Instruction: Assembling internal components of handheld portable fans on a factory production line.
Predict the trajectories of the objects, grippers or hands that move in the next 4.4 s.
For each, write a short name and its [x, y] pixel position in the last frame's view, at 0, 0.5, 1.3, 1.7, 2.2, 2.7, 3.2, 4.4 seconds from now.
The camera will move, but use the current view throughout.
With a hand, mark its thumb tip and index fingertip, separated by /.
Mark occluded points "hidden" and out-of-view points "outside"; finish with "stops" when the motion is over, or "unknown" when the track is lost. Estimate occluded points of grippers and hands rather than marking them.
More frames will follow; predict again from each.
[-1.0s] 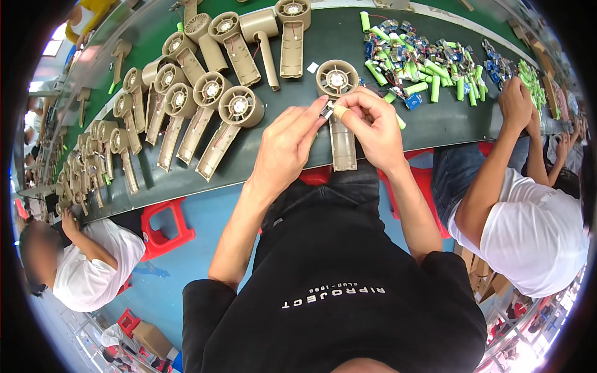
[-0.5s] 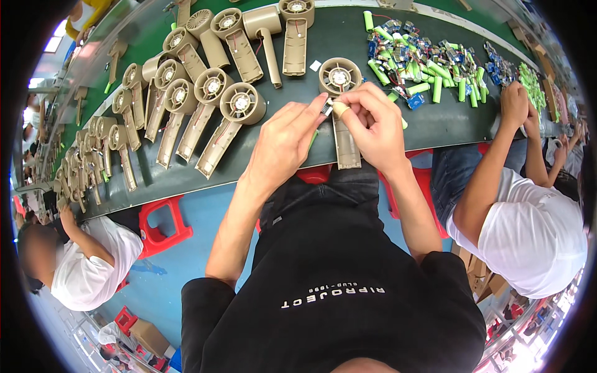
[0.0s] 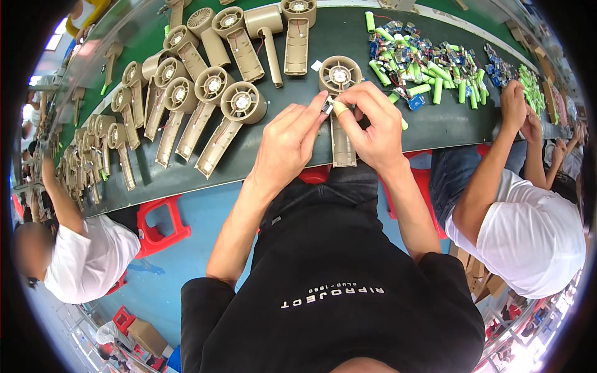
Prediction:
tan fan housing: [341, 108] [340, 107] [340, 105] outside outside stops
circuit board with green battery: [327, 108] [327, 108] [323, 110] outside outside stops
tan fan housing: hidden hidden hidden outside [191, 9] [230, 50] [337, 123] [333, 125]
circuit board with green battery: [402, 121] [402, 121] [402, 121] [402, 121] [402, 121] [402, 121] [378, 87] [296, 132]
left hand: [320, 118]/[326, 93] [322, 119]/[326, 97] [319, 117]/[325, 97] outside outside [242, 19]/outside [346, 111]/[329, 70] [314, 119]/[313, 121]
right hand: [340, 107]/[342, 101] [338, 108]/[341, 100] [340, 123]/[353, 103] outside outside [414, 41]/[413, 37] [382, 94]/[380, 79] [333, 135]/[332, 123]

